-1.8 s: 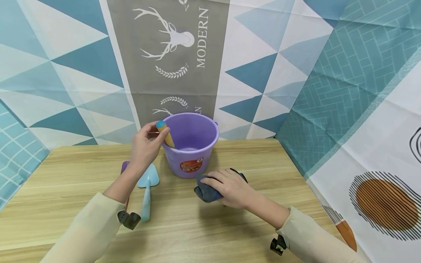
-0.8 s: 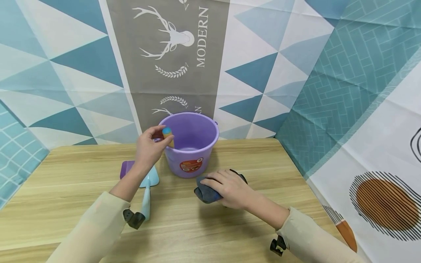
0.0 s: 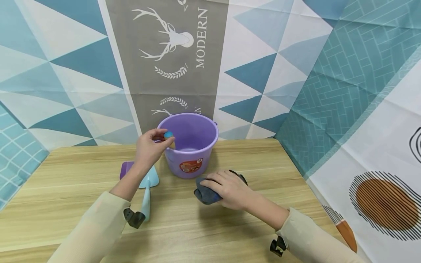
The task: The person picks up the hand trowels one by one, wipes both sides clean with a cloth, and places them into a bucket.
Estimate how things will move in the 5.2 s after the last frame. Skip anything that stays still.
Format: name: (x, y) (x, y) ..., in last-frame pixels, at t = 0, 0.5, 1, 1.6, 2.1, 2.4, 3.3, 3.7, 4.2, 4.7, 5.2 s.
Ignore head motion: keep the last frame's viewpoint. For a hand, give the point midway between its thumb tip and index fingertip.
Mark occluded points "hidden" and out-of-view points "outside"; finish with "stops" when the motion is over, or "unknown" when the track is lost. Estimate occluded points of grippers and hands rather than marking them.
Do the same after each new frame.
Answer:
purple trowel with pink handle: (124, 174) (124, 174) (124, 174) (124, 174) (124, 174) (124, 174) (124, 174) (124, 174) (124, 174) (127, 187) (126, 185)
left hand: (166, 135) (166, 136) (166, 136) (164, 136) (160, 137) (152, 141) (128, 167) (122, 183) (121, 195) (121, 197) (116, 192)

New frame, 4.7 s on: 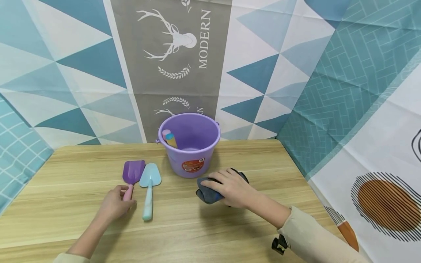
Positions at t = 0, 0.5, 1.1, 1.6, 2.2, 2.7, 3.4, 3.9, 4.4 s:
purple trowel with pink handle: (131, 185) (129, 183) (126, 184) (123, 184) (124, 185) (126, 187) (136, 189) (145, 192) (151, 192)
left hand: (124, 195) (119, 190) (116, 188) (112, 189) (110, 193) (111, 196) (120, 199) (129, 201) (136, 201)

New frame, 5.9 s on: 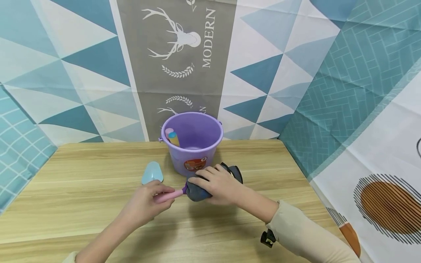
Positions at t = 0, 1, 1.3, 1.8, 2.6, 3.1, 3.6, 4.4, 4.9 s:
purple trowel with pink handle: (184, 191) (178, 189) (181, 188) (185, 188) (180, 186) (186, 188) (179, 185) (182, 182) (171, 182)
dark gray cloth: (208, 186) (216, 182) (211, 181) (207, 184) (216, 179) (209, 183) (217, 173) (209, 181) (221, 174)
left hand: (168, 198) (161, 198) (164, 196) (168, 197) (162, 196) (169, 197) (162, 195) (163, 192) (152, 192)
right hand: (190, 192) (199, 189) (195, 188) (188, 198) (200, 188) (191, 191) (202, 180) (191, 191) (207, 179)

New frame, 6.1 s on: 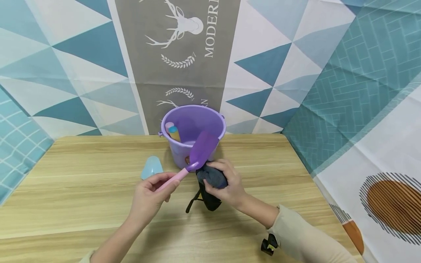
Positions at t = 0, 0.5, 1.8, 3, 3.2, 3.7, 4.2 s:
purple trowel with pink handle: (189, 169) (187, 170) (194, 171) (193, 171) (191, 170) (194, 179) (199, 179)
dark gray cloth: (211, 183) (226, 162) (217, 176) (214, 182) (218, 176) (233, 161) (220, 183)
left hand: (172, 181) (171, 182) (177, 183) (174, 182) (172, 182) (174, 188) (180, 190)
right hand: (203, 173) (222, 151) (214, 162) (206, 170) (213, 163) (227, 150) (214, 169)

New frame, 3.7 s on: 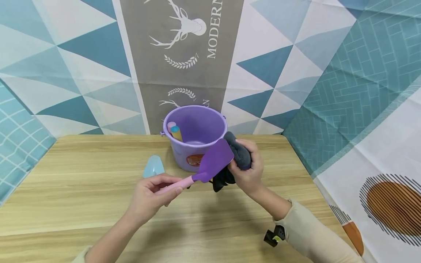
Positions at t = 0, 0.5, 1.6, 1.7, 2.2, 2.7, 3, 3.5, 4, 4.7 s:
purple trowel with pink handle: (196, 178) (202, 178) (195, 177) (195, 176) (191, 163) (190, 162) (186, 157) (182, 145) (184, 143) (186, 134)
dark gray cloth: (236, 161) (222, 182) (225, 175) (223, 178) (216, 181) (223, 177) (227, 176) (229, 177) (231, 179) (232, 179)
left hand: (176, 187) (182, 188) (175, 187) (175, 186) (172, 176) (171, 176) (166, 171) (161, 158) (166, 152) (165, 139)
right hand: (229, 150) (217, 168) (221, 157) (217, 161) (208, 169) (215, 164) (219, 164) (221, 166) stops

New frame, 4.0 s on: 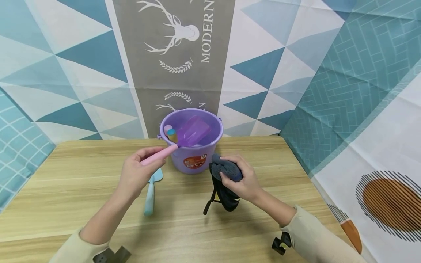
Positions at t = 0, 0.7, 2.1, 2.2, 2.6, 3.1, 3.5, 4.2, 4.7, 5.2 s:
purple trowel with pink handle: (179, 145) (181, 136) (182, 141) (183, 141) (182, 142) (182, 141) (183, 141) (184, 141) stops
left hand: (161, 154) (160, 141) (173, 135) (173, 135) (175, 136) (177, 133) (179, 131) (182, 131) (184, 132) (185, 134)
right hand: (217, 168) (217, 168) (212, 176) stops

